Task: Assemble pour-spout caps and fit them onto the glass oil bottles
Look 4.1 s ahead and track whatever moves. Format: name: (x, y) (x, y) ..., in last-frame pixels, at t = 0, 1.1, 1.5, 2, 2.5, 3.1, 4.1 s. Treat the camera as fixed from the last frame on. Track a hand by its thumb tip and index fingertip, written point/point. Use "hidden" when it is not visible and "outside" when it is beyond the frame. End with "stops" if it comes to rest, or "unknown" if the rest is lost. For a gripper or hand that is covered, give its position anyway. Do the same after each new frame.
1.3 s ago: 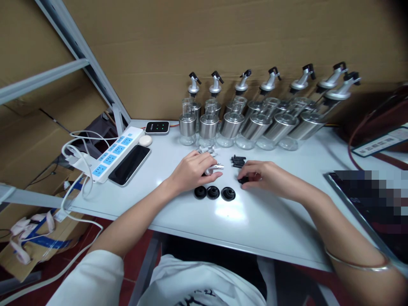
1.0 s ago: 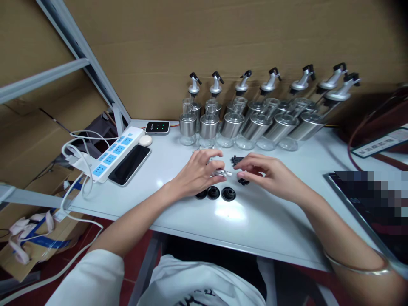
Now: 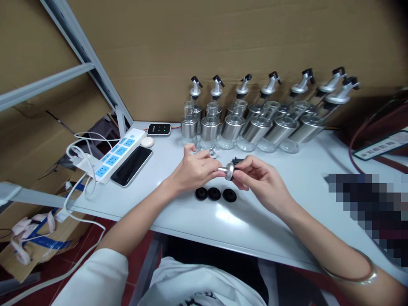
glass oil bottle with steel sleeve: (307, 130) (307, 130) (307, 130) (307, 130) (307, 130) (336, 139) (348, 135)
silver pour spout: (226, 171) (195, 151) (193, 154) hidden hidden hidden hidden
silver pour spout: (341, 95) (341, 95) (341, 95) (341, 95) (341, 95) (295, 141) (219, 175)
round black stopper: (235, 173) (225, 173) (219, 184) stops
round black stopper: hidden (204, 176) (204, 176) (207, 178) (206, 184) stops
round black stopper: (331, 105) (331, 105) (331, 105) (331, 105) (331, 105) (312, 140) (232, 177)
black spout lever: (353, 82) (353, 82) (353, 82) (353, 82) (353, 82) (282, 143) hidden
left hand: (225, 172)/(217, 169) (193, 145)/(191, 152) (194, 158)/(195, 154) (208, 181)/(209, 177) (213, 179)/(208, 180) (219, 171)/(212, 174) (216, 176)/(216, 171)
right hand: (232, 172)/(239, 174) (235, 172)/(222, 176) (226, 182)/(213, 180) (221, 202)/(216, 184) (303, 130)/(337, 117) (300, 138)/(331, 124) (313, 132)/(366, 118)

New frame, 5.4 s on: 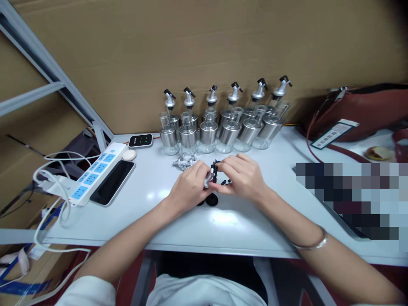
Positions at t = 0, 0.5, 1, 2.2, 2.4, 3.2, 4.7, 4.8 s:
silver pour spout: (209, 178) (209, 185) (192, 172) (204, 173) (205, 174) (199, 185) (179, 156) (178, 159)
round black stopper: hidden hidden hidden (214, 173) (214, 174) (208, 184) (199, 203) (199, 211)
black spout lever: (215, 171) (215, 178) (226, 172) hidden hidden hidden hidden hidden
small black spout tip: hidden hidden (200, 162) hidden hidden hidden (187, 153) (187, 155)
left hand: (215, 178)/(208, 178) (211, 186)/(209, 188) (201, 172)/(198, 167) (206, 174)/(205, 171) (206, 174)/(205, 175) (201, 172)/(182, 185) (182, 157)/(176, 158) (184, 159)/(179, 158)
right hand: (206, 184)/(217, 177) (221, 176)/(221, 178) (229, 164)/(234, 176) (209, 176)/(210, 174) (209, 179)/(218, 175) (211, 188)/(216, 200) (204, 207)/(197, 205) (203, 215)/(197, 215)

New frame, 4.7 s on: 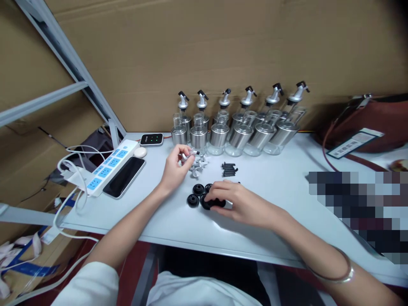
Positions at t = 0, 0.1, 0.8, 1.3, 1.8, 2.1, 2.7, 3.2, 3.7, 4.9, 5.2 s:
silver pour spout: (191, 155) (190, 157) (212, 177) (210, 179) (188, 164) (191, 166) (185, 169) (185, 167) (188, 165) (220, 185) (220, 186)
round black stopper: (207, 202) (207, 211) (207, 214) stops
small black spout tip: (198, 153) (198, 155) (222, 173) (239, 174) (253, 175) (246, 181) (245, 181) (244, 171) (243, 162) (227, 176) (227, 179)
left hand: (192, 156)/(187, 156) (195, 159)/(190, 157) (223, 190)/(220, 173) (210, 179)/(211, 176) (194, 167)/(193, 159) (200, 169)/(196, 155) (193, 174)/(187, 169) (190, 168)/(188, 167) (188, 168)/(190, 166) (226, 184)/(218, 183) (226, 185)/(219, 186)
right hand: (212, 206)/(205, 204) (211, 214)/(205, 214) (221, 177)/(221, 181) (232, 174)/(232, 185) (248, 178)/(252, 176) (244, 186)/(244, 183) (246, 184)/(242, 181) (244, 173)/(244, 173) (243, 165)/(243, 162) (230, 180)/(226, 178) (227, 182)/(226, 182)

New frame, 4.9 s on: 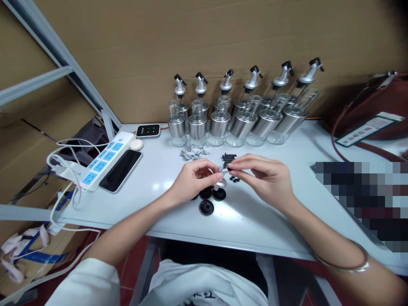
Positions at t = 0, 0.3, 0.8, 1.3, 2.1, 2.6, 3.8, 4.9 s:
silver pour spout: (221, 178) (221, 179) (234, 171) (239, 164) (233, 161) (231, 163) (227, 171) (219, 171)
round black stopper: (219, 194) (219, 194) (219, 192) (225, 181) (220, 167) (221, 167) (222, 170) (219, 178)
left hand: (227, 177)/(218, 176) (226, 177)/(220, 179) (229, 194)/(231, 180) (224, 187)/(227, 183) (220, 176)/(214, 170) (220, 177)/(215, 171) (223, 181)/(223, 174) (217, 186)/(209, 185)
right hand: (231, 172)/(227, 171) (228, 175)/(227, 175) (238, 167)/(240, 162) (245, 159)/(244, 155) (241, 162)/(245, 161) (239, 164)/(244, 164) (226, 177)/(223, 165) (224, 185)/(220, 173)

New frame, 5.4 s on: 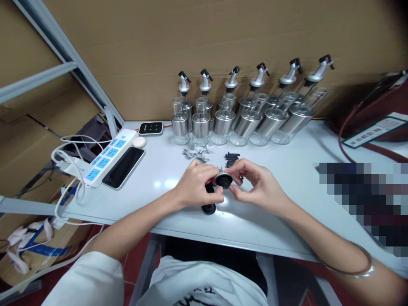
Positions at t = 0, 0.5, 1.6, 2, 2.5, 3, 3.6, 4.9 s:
silver pour spout: (223, 174) (227, 169) (219, 164) (221, 168) (221, 170) (221, 171) (223, 169) (235, 169)
black spout lever: hidden hidden (235, 168) (234, 159) (227, 159) (228, 160) (226, 157) (239, 156)
left hand: (218, 189)/(211, 186) (223, 183)/(221, 177) (217, 177)/(227, 170) (224, 183)/(222, 150) (227, 186)/(226, 147) (226, 183)/(230, 152) (227, 185)/(223, 151) (241, 184)/(227, 163)
right hand: (230, 186)/(228, 178) (231, 181)/(236, 174) (242, 168)/(239, 169) (240, 161)/(243, 162) (235, 167)/(239, 168) (233, 169)/(233, 166) (229, 177)/(225, 161) (246, 164)/(233, 165)

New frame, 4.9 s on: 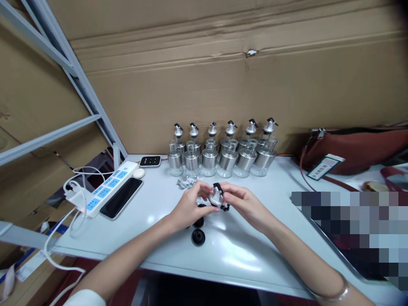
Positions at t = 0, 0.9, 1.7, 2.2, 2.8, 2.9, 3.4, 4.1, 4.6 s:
glass oil bottle with steel sleeve: (175, 160) (178, 161) (227, 223) (223, 223) (224, 223) (224, 224) (171, 158) (174, 161) (175, 162)
silver pour spout: (216, 198) (236, 183) (241, 172) (230, 171) (224, 181) (225, 182) (168, 135) (172, 141) (172, 142)
round black stopper: hidden (232, 190) (239, 181) (229, 180) (224, 191) (225, 191) (169, 142) (173, 147) (173, 147)
black spout lever: (218, 187) (240, 174) (244, 163) (235, 164) (225, 171) (226, 172) (165, 125) (170, 135) (170, 135)
left hand: (222, 212)/(211, 193) (185, 170)/(172, 158) (237, 243)/(222, 204) (230, 239)/(221, 201) (232, 240)/(222, 203) (232, 242)/(222, 203) (179, 164)/(167, 148) (177, 166)/(167, 154) (197, 196)/(195, 196)
right hand: (221, 194)/(215, 194) (240, 178)/(236, 179) (249, 177)/(249, 161) (237, 178)/(237, 158) (232, 188)/(227, 166) (233, 189)/(230, 165) (241, 175)/(241, 159) (234, 175)/(237, 161) (234, 173)/(234, 167)

